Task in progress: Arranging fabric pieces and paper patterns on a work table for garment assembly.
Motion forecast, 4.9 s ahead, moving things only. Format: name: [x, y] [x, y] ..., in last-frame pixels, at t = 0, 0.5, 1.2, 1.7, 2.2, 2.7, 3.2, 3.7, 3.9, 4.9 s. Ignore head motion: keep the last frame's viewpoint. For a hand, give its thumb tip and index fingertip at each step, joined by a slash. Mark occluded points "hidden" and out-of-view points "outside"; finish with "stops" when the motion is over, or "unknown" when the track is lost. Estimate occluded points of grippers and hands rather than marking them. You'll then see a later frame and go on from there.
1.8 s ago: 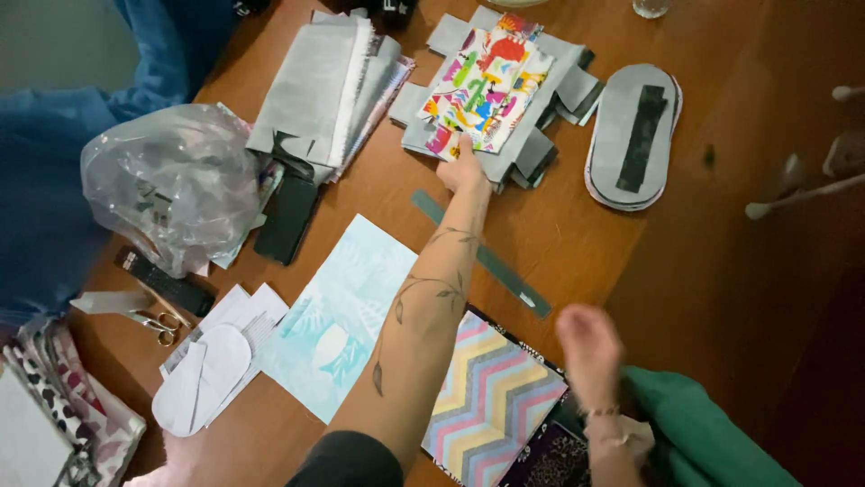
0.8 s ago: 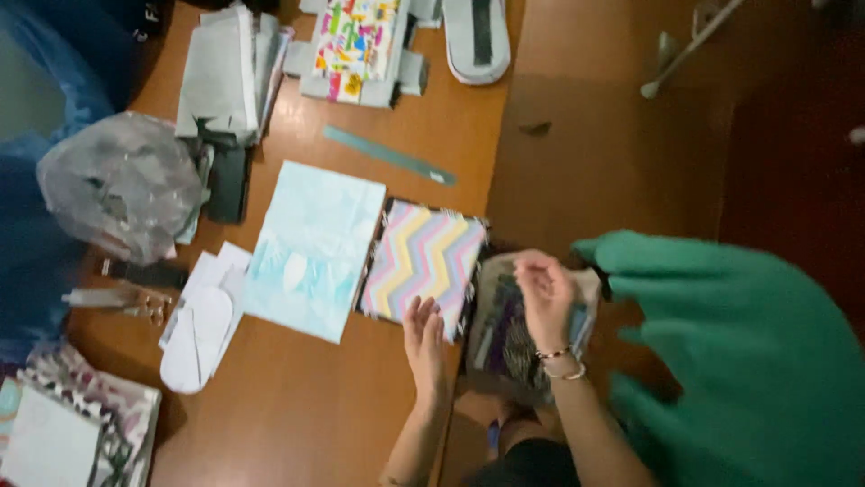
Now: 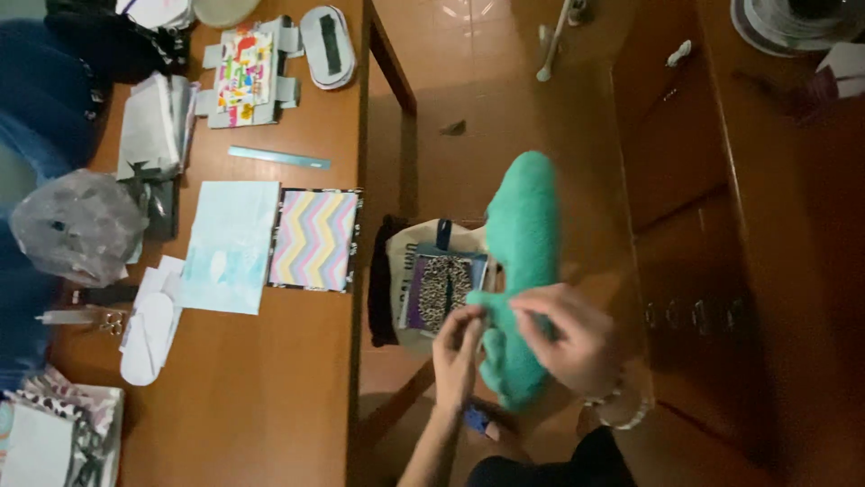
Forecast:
translucent teal ruler: [280, 157] [280, 157] [280, 157] [280, 157] [280, 157] [280, 157] [280, 157] [280, 157] [280, 157] [302, 372]
small gray fabric strip: [453, 129] [453, 129] [453, 129] [453, 129] [463, 111] [335, 219] [340, 282] [322, 297] stops
chevron and black fabric stack: [315, 239] [315, 239] [315, 239] [315, 239] [315, 239] [315, 239] [315, 239] [315, 239] [315, 239] [327, 471]
left hand: [475, 320]/[481, 312] [489, 205]/[489, 204] [373, 138]/[323, 113] unknown
right hand: [522, 309]/[514, 307] [632, 95]/[626, 95] [497, 108]/[494, 110] [472, 128]/[472, 132] [472, 120]/[465, 120] [355, 232]/[354, 232] [337, 267]/[337, 252] [325, 291]/[305, 281] [342, 322]/[319, 316] [313, 388]/[297, 398]

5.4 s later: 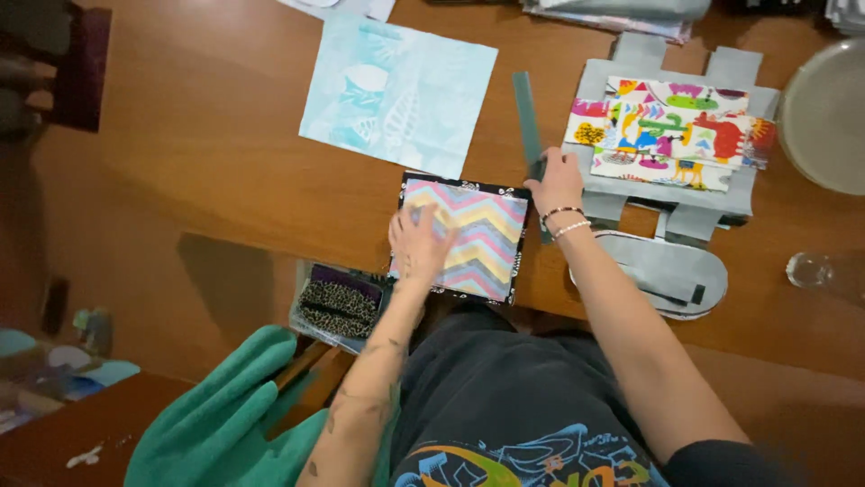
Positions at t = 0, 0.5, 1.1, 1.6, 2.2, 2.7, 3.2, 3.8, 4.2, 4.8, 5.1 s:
translucent teal ruler: [532, 153] [554, 147] [702, 222] [742, 252] [737, 272] [719, 268] [726, 260] [725, 260] [741, 229] [567, 100] [499, 180]
light blue leaf-print fabric: [397, 95] [438, 96] [489, 87] [501, 86] [501, 86] [501, 86] [501, 86] [501, 86] [501, 86] [475, 99] [464, 116]
left hand: [454, 230]/[434, 207] [480, 163]/[479, 132] [526, 164]/[525, 130] [516, 206]/[519, 181] [494, 211]/[486, 188] [455, 232]/[417, 201] [448, 240]/[401, 216] [451, 234]/[416, 219] [490, 140]/[443, 115] [479, 145]/[457, 92] [450, 165]/[462, 106]
right hand: [525, 185]/[545, 158] [545, 172]/[564, 163] [683, 251]/[699, 245] [741, 280]/[746, 265] [710, 284]/[731, 292] [695, 291]/[726, 287] [700, 285]/[727, 292] [702, 282]/[733, 289] [724, 253]/[742, 256] [590, 105]/[596, 93] [514, 189]/[517, 182]

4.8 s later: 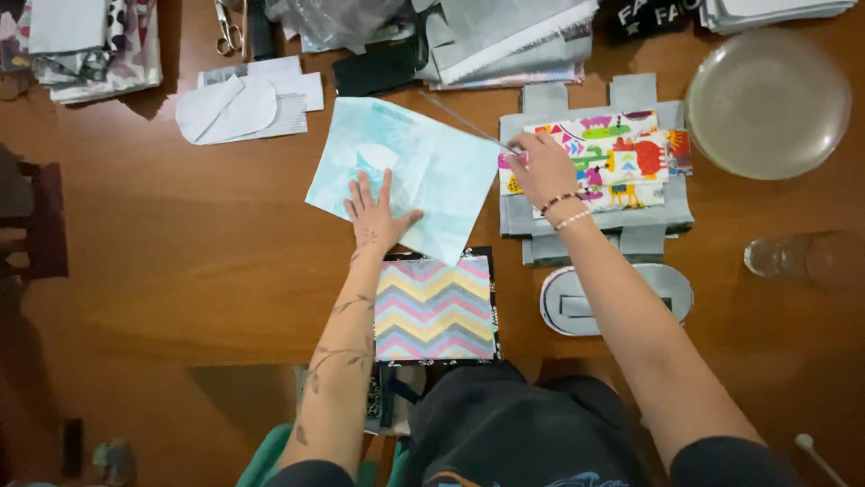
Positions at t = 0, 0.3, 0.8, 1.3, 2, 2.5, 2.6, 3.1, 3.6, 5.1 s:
translucent teal ruler: [497, 142] [451, 226] [527, 297] [687, 261] [678, 275] [765, 296] [808, 296] outside [538, 290] [639, 198]
small gray fabric strip: [581, 306] [581, 306] [581, 306] [581, 306] [617, 309] [699, 331] [724, 323] [765, 303] [475, 319] [449, 320]
chevron and black fabric stack: [435, 308] [435, 308] [435, 308] [435, 311] [468, 326] [532, 346] [554, 343] [608, 309] [598, 307] [598, 307]
light blue leaf-print fabric: [404, 176] [401, 192] [431, 177] [418, 171] stops
stack of gray oval fabric pieces: [616, 299] [616, 299] [616, 299] [616, 296] [607, 290] [682, 314] [709, 307] [752, 289] [482, 317] [446, 316]
left hand: [421, 214]/[388, 172] [400, 238]/[395, 183] [406, 217]/[435, 166] [414, 313]/[364, 302] [450, 343]/[413, 338] [513, 364]/[473, 355] [539, 358]/[498, 349] [580, 308]/[522, 285] [416, 357]/[406, 355] [517, 63]/[525, 38]
right hand: [508, 159]/[510, 146] [460, 252]/[463, 243] [529, 306]/[531, 299] [656, 310]/[697, 292] [645, 305]/[662, 295] [716, 336]/[735, 310] [741, 330]/[762, 301] [815, 329]/[822, 291] [505, 335]/[518, 302] [619, 225]/[630, 220]

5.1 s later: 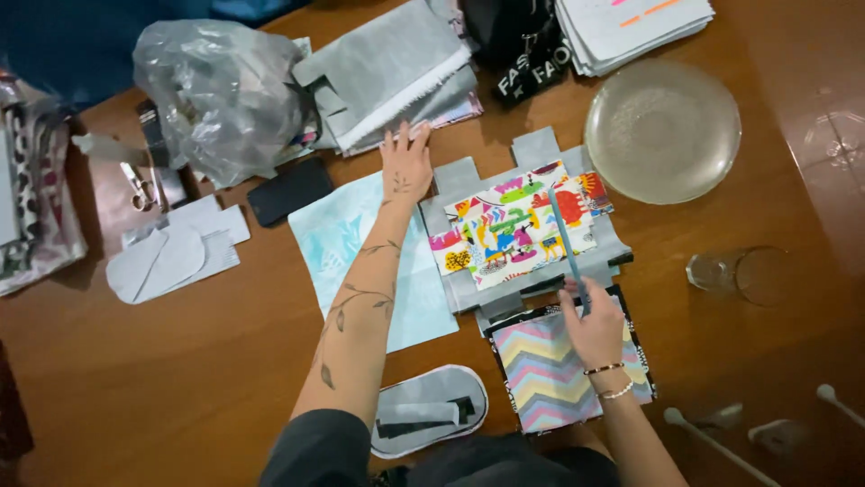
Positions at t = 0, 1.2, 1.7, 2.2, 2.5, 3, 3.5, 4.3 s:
translucent teal ruler: [572, 260] [613, 277] [572, 236] [608, 288] [610, 339] [521, 441] [524, 426] [561, 420]
left hand: [426, 150]/[426, 127] [456, 154]/[445, 142] [483, 285]/[486, 262] [499, 329]/[480, 293] [467, 469]/[435, 381] [437, 470]/[433, 392] [434, 451]/[432, 380] outside
right hand: [561, 291]/[570, 282] [602, 280]/[601, 264] [584, 266]/[584, 247] [602, 324]/[607, 315] [587, 379]/[622, 356] [519, 452]/[516, 417] [515, 437]/[513, 395] [579, 435]/[568, 407]

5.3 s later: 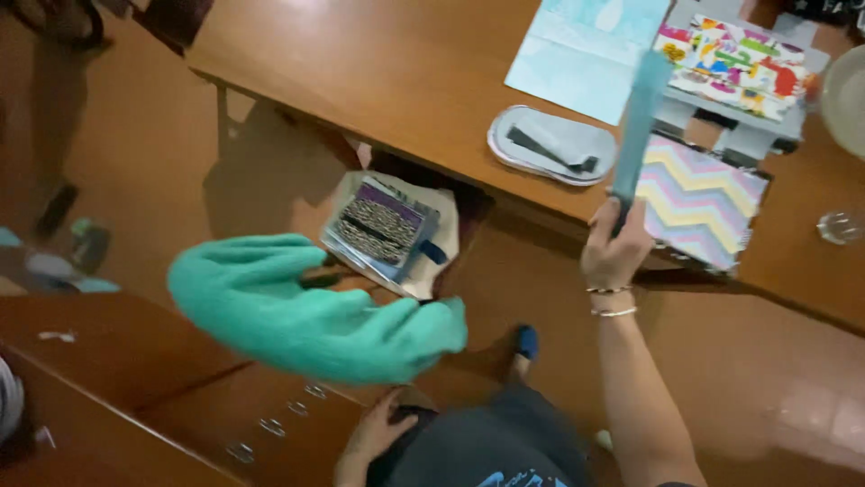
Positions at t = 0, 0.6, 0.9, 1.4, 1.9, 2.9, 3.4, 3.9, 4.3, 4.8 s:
translucent teal ruler: [631, 156] [612, 168] [574, 224] [514, 156] [602, 242] outside outside outside stops
left hand: [416, 414]/[405, 387] [337, 358]/[328, 333] [393, 313]/[396, 284] [342, 354]/[337, 335] [360, 216]/[365, 194] outside/[775, 2] outside outside outside outside
right hand: [617, 202]/[608, 193] [601, 205]/[594, 221] [584, 242]/[589, 256] [508, 226]/[515, 186] [561, 267]/[575, 254] [727, 50]/[772, 27] outside [831, 61]/[850, 66] [816, 203]/[819, 220] [801, 210]/[807, 223]

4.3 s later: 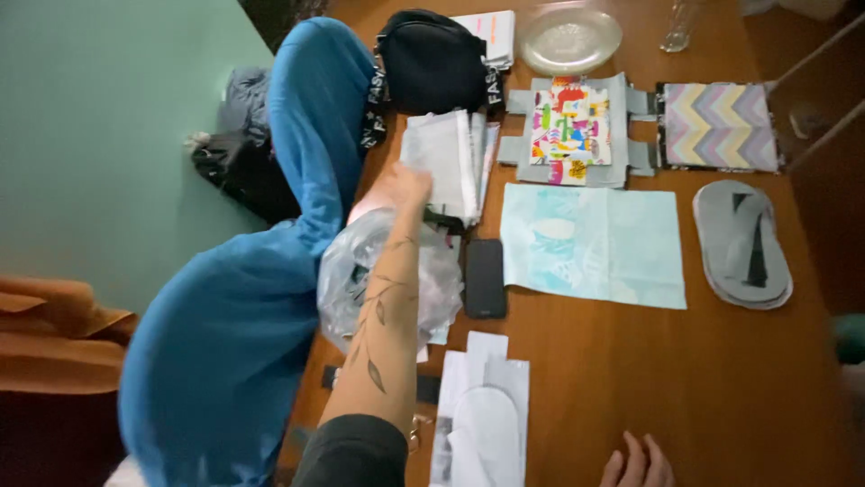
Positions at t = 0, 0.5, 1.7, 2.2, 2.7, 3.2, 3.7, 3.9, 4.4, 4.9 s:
folded gray fabric bundle: [441, 165] [445, 169] [623, 451] [621, 438] [619, 425] outside outside stops
pink printed fabric: hidden hidden [453, 166] [460, 168] [440, 139] outside outside outside outside outside
left hand: [426, 177]/[408, 173] [419, 186]/[412, 187] [454, 188]/[454, 177] [414, 186]/[411, 183] [437, 138]/[442, 127] outside outside outside outside outside
right hand: [623, 454]/[630, 436] [622, 452]/[628, 436] [683, 435]/[699, 422] unknown

